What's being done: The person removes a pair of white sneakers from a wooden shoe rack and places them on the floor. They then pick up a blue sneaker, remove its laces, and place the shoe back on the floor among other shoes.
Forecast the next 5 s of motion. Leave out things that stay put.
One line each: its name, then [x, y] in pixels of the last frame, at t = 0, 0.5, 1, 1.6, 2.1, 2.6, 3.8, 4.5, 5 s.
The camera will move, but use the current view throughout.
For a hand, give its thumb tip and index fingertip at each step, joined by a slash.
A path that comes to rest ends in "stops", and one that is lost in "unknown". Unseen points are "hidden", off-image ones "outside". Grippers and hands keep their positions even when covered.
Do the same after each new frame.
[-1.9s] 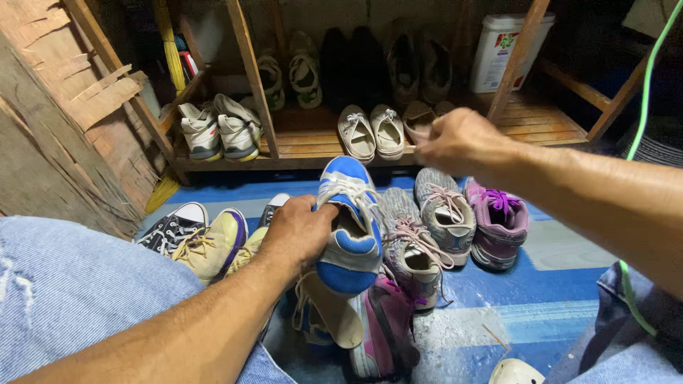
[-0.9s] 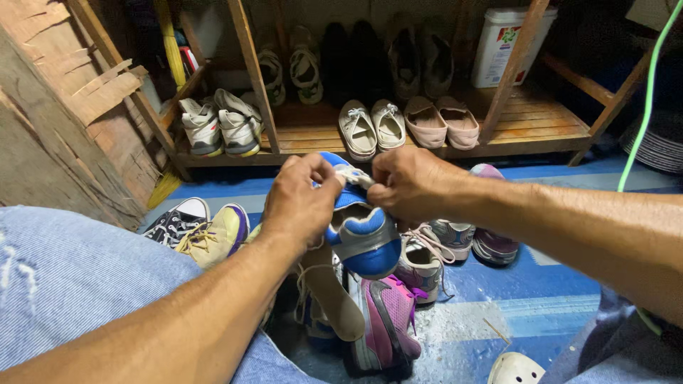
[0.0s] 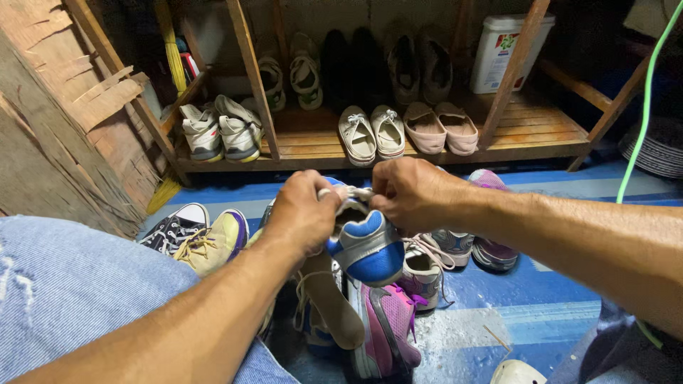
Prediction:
blue and white sneaker: [363, 230] [365, 234] [368, 222] [370, 236] [373, 213] [349, 215] [358, 227] stops
white shoelace: [350, 194] [357, 198] [344, 192] [359, 195] [366, 181] [347, 185] [365, 192] [366, 193] [359, 196]
left hand: [343, 192]/[329, 199] [338, 192]/[325, 185] [291, 190]/[290, 195] [351, 199]/[340, 202] [343, 197]/[304, 185] [330, 209]/[321, 206] [338, 215]/[336, 204] stops
right hand: [368, 203]/[380, 205] [377, 208]/[385, 202] [386, 199]/[393, 202] [374, 205]/[386, 201] [387, 185]/[400, 192] [376, 199]/[384, 201] [406, 174]/[401, 175] [411, 166]/[416, 172] [384, 193]/[382, 186]

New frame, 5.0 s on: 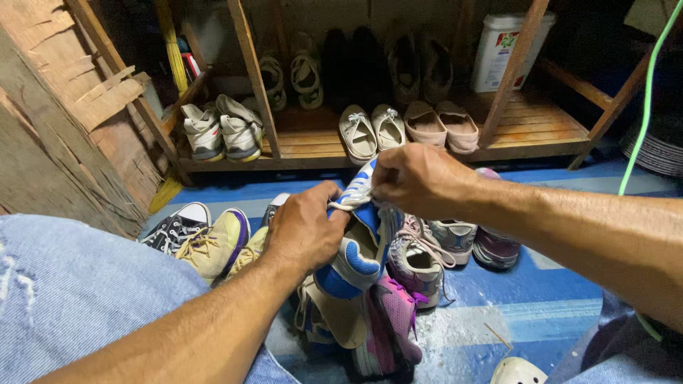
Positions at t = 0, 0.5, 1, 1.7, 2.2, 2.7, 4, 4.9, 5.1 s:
blue and white sneaker: [357, 227] [357, 221] [352, 215] [369, 214] [378, 209] [363, 214] [365, 209] [347, 195] [355, 198]
white shoelace: [359, 193] [364, 185] [358, 182] [371, 176] [384, 167] [364, 178] [370, 175] [353, 162] [354, 160]
left hand: [343, 212]/[341, 199] [343, 208]/[333, 193] [336, 201]/[324, 194] [350, 205]/[340, 199] [348, 211]/[345, 206] [342, 200]/[337, 201] [341, 199]/[339, 199] [322, 187]/[316, 191] [332, 187]/[327, 190]
right hand: [384, 190]/[382, 183] [402, 164]/[395, 143] [401, 164]/[401, 168] [386, 176]/[390, 191] [400, 163]/[403, 165] [372, 182]/[383, 197] [378, 178]/[392, 200] [413, 125]/[413, 142] [378, 163]/[391, 185]

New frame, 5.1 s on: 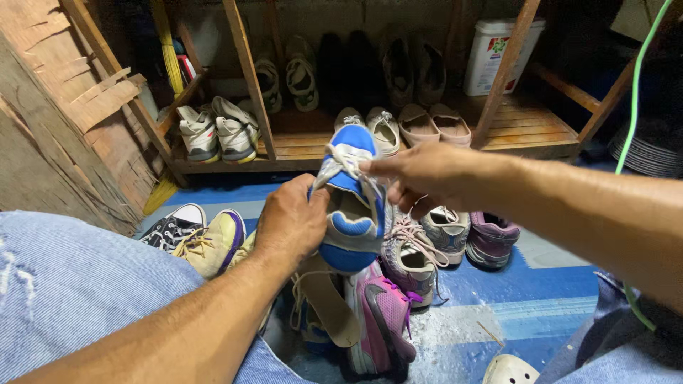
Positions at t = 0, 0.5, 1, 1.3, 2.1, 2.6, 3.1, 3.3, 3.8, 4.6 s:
blue and white sneaker: [351, 199] [338, 196] [354, 204] [347, 200] [360, 231] [363, 238] [368, 222] [359, 232] stops
white shoelace: [350, 161] [352, 166] [361, 174] [358, 171] [375, 193] [383, 198] [384, 182] [380, 192] [382, 182] [377, 183]
left hand: [328, 188]/[323, 191] [313, 184]/[307, 189] [333, 191]/[328, 195] [324, 187]/[319, 189] [352, 206]/[347, 207] [356, 213]/[350, 207] [350, 206]/[352, 198] [352, 210]/[350, 204] [348, 204]/[348, 200] [349, 208]/[348, 207]
right hand: [374, 165]/[387, 186] [421, 141]/[429, 149] [387, 192]/[395, 197] [431, 166]/[452, 180] [383, 191]/[389, 188] [386, 191]/[385, 187] [396, 164]/[405, 173] [383, 187]/[381, 178] [399, 164]/[397, 158] [390, 187]/[378, 169]

